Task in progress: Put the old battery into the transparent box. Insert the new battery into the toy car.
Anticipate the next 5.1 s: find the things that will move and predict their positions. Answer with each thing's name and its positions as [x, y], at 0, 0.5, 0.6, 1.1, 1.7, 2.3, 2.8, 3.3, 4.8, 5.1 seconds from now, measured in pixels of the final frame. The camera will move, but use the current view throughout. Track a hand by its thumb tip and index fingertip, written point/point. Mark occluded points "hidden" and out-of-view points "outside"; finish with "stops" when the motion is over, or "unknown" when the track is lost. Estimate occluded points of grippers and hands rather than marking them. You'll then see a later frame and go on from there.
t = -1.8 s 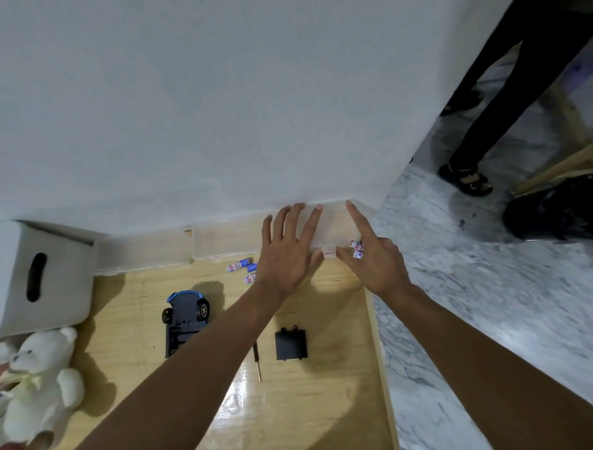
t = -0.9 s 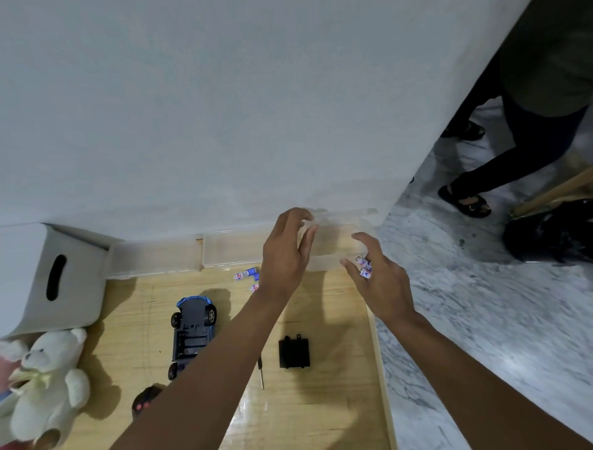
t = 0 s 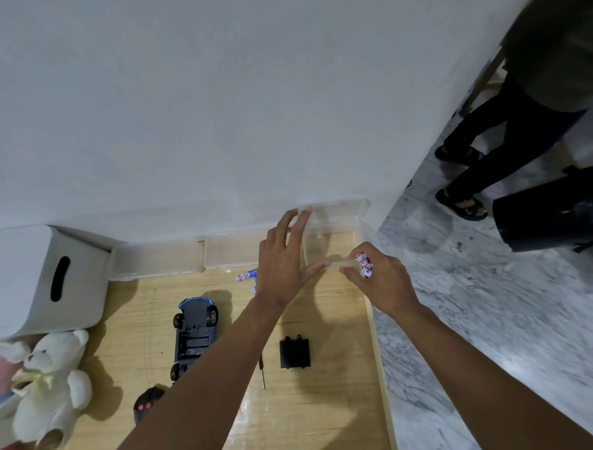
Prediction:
transparent box lid: [335, 213] [334, 210] [334, 210] [336, 209] [336, 212] [332, 234] [334, 237] [336, 236] [318, 240] [318, 240]
bunch of blue-white batteries: [364, 265] [334, 242] [331, 246] [329, 248] stops
left hand: [333, 261]/[303, 209] [334, 258]/[302, 208] [334, 259]/[302, 209] [334, 260]/[302, 209] [332, 262]/[302, 208] [324, 261]/[311, 236] [320, 262]/[312, 239] [325, 266]/[311, 241] [197, 372]/[194, 301] [197, 358]/[193, 290]
right hand: [343, 267]/[355, 260] [328, 245]/[325, 240] [324, 250]/[322, 242] [319, 253]/[317, 242] [375, 233]/[358, 217] [357, 252]/[351, 243] [349, 260]/[346, 246] [343, 265]/[346, 247] [277, 305]/[264, 293] [278, 302]/[272, 297]

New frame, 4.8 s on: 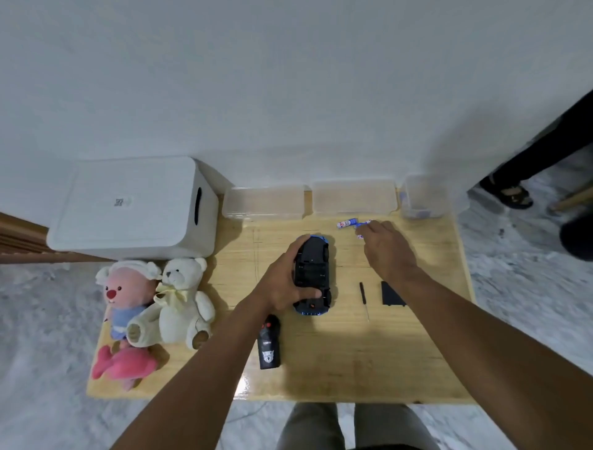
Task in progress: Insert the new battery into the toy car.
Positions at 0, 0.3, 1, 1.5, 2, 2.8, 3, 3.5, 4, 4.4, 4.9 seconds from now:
blue toy car: [312, 275] [312, 264] [308, 261] [310, 264] [307, 264] [322, 258] [325, 254] [325, 252] [327, 256] [327, 261] [321, 260]
blue-white AA battery: [347, 223] [347, 223] [347, 223] [347, 223] [347, 223] [328, 242] [329, 243] [326, 241] [327, 245] [322, 248] [319, 248]
blue-white AA battery: [362, 225] [362, 225] hidden hidden hidden [358, 252] [363, 260] [365, 249] [367, 238] [331, 254] [326, 262]
blue-white AA battery: [359, 234] hidden hidden hidden hidden hidden hidden hidden hidden [359, 241] [345, 243]
left hand: [316, 298]/[311, 238] [317, 285]/[309, 228] [309, 278]/[299, 223] [311, 283]/[302, 228] [309, 281]/[297, 227] [328, 277]/[314, 218] [332, 275]/[317, 217] [329, 273]/[317, 219] [329, 277]/[316, 222] [331, 279]/[319, 225] [326, 278]/[313, 224]
right hand: [377, 251]/[364, 240] [385, 245]/[382, 240] [375, 243]/[380, 240] [357, 224]/[360, 254] [366, 245]/[353, 232] [331, 240]/[336, 238] [334, 244]/[342, 242] [337, 240]/[338, 241] [350, 235]/[350, 241] [328, 251]/[329, 233] [316, 270]/[327, 256]

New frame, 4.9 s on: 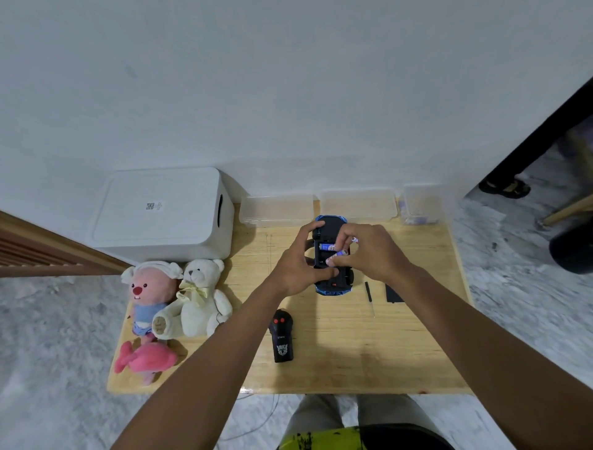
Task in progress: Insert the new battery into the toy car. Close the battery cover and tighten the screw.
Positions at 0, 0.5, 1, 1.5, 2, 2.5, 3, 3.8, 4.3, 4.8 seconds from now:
blue toy car: [333, 255] [336, 253] [335, 255] [342, 252] [340, 252] [334, 254] [334, 254] [346, 259] [358, 273] [359, 273]
blue-white AA battery: [329, 247] [333, 246] [338, 245] [342, 245] [339, 243] [333, 246] [332, 245] [345, 251] [358, 265] [358, 264]
blue-white AA battery: [337, 257] [329, 246] [330, 248] [341, 252] [339, 252] [333, 254] [331, 254] [345, 258] [358, 272] [358, 272]
blue-white AA battery: [354, 240] [353, 245] [345, 248] [358, 244] [371, 240] [352, 242] [344, 254] [345, 266] [358, 279] [359, 279]
left hand: [336, 272]/[324, 225] [338, 275]/[328, 224] [338, 278]/[327, 226] [345, 275]/[332, 223] [345, 277]/[329, 223] [340, 282]/[323, 227] [340, 279]/[321, 226] [348, 286]/[336, 231] [362, 298]/[349, 243] [364, 298]/[348, 244]
right hand: [329, 264]/[338, 251] [331, 248]/[327, 242] [331, 254]/[331, 246] [330, 251]/[335, 246] [363, 241]/[360, 234] [350, 248]/[349, 235] [344, 251]/[355, 246] [354, 260]/[360, 257] [404, 307]/[399, 279] [398, 304]/[400, 285]

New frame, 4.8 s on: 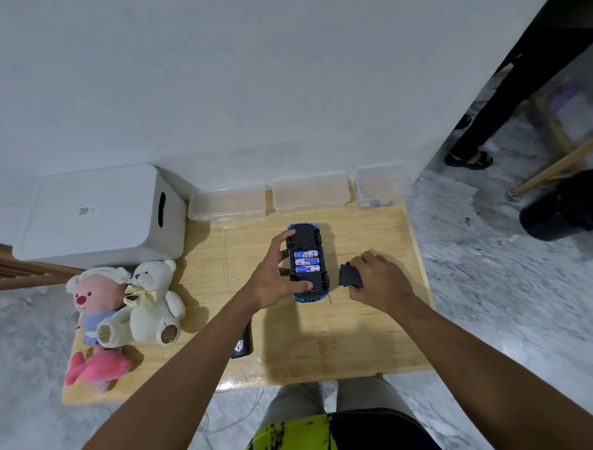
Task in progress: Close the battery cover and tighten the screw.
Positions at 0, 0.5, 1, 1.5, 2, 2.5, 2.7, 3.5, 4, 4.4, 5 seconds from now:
blue toy car: [308, 263] [305, 262] [305, 254] [299, 249] [298, 251] [297, 252] [298, 251] [298, 251] [298, 256] [299, 258] [285, 243]
black battery cover: [350, 276] [352, 264] [299, 251] [285, 249] [281, 252] [280, 255] [284, 254] [280, 257] [276, 264] [275, 268] [257, 249]
left hand: [312, 288]/[296, 234] [310, 288]/[294, 233] [305, 283]/[294, 222] [301, 277]/[287, 218] [298, 279]/[285, 220] [299, 279]/[285, 221] [300, 278]/[286, 220] [302, 278]/[283, 222] [301, 283]/[284, 227] [302, 284]/[285, 228] [290, 271]/[270, 215]
right hand: [354, 290]/[357, 270] [352, 279]/[360, 262] [310, 263]/[308, 236] [302, 257]/[298, 230] [300, 260]/[296, 232] [301, 257]/[297, 234] [302, 256]/[297, 234] [301, 247]/[291, 232] [292, 248]/[288, 232] [290, 245]/[292, 240] [305, 223]/[303, 203]

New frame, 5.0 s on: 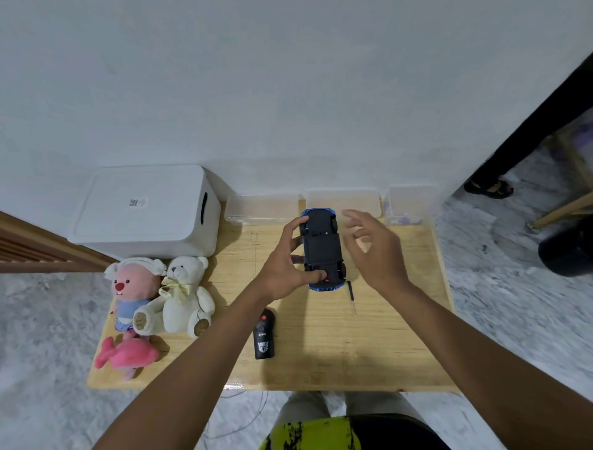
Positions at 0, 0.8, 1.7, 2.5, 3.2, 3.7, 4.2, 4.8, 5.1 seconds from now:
small black screwdriver: [352, 297] [360, 247] [327, 222] [328, 223] [329, 214] [325, 211] [327, 216] [323, 212] [321, 216]
left hand: [325, 277]/[309, 222] [316, 281]/[303, 229] [317, 277]/[307, 225] [318, 277]/[308, 225] [320, 273]/[309, 220] [323, 275]/[311, 220] [323, 276]/[311, 221] [315, 272]/[303, 217] [313, 272]/[301, 217]
right hand: [344, 232]/[344, 213] [363, 237]/[358, 240] [336, 211]/[330, 209] [334, 214]/[329, 212] [329, 204]/[328, 198] [329, 198]/[322, 194] [329, 200]/[325, 196] [333, 200]/[324, 187] [315, 206]/[333, 208]

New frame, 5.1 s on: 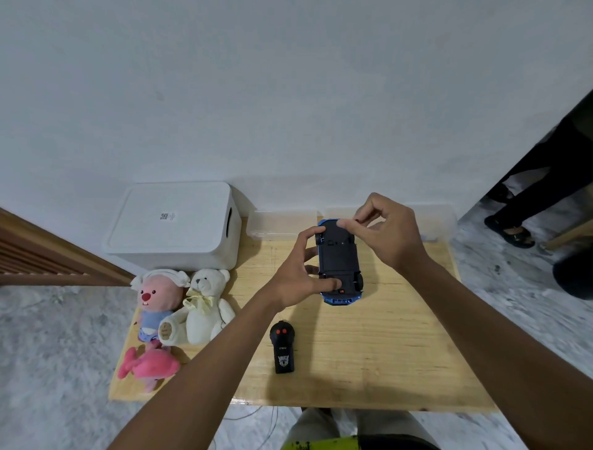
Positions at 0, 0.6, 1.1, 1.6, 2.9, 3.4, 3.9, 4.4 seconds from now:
small black screwdriver: [352, 229] [346, 229] [344, 227] [346, 226] [352, 214] hidden hidden hidden
left hand: [338, 285]/[326, 231] [336, 284]/[323, 231] [337, 283]/[325, 231] [336, 282]/[325, 230] [336, 283]/[324, 231] [325, 260]/[324, 219] [321, 245]/[318, 218] [318, 250]/[327, 220]
right hand: [342, 221]/[358, 223] [345, 214]/[340, 212] [343, 217]/[344, 214] [343, 215]/[350, 214] [347, 217]/[350, 217] [342, 250]/[342, 226] [335, 258]/[331, 229] [330, 264]/[335, 227]

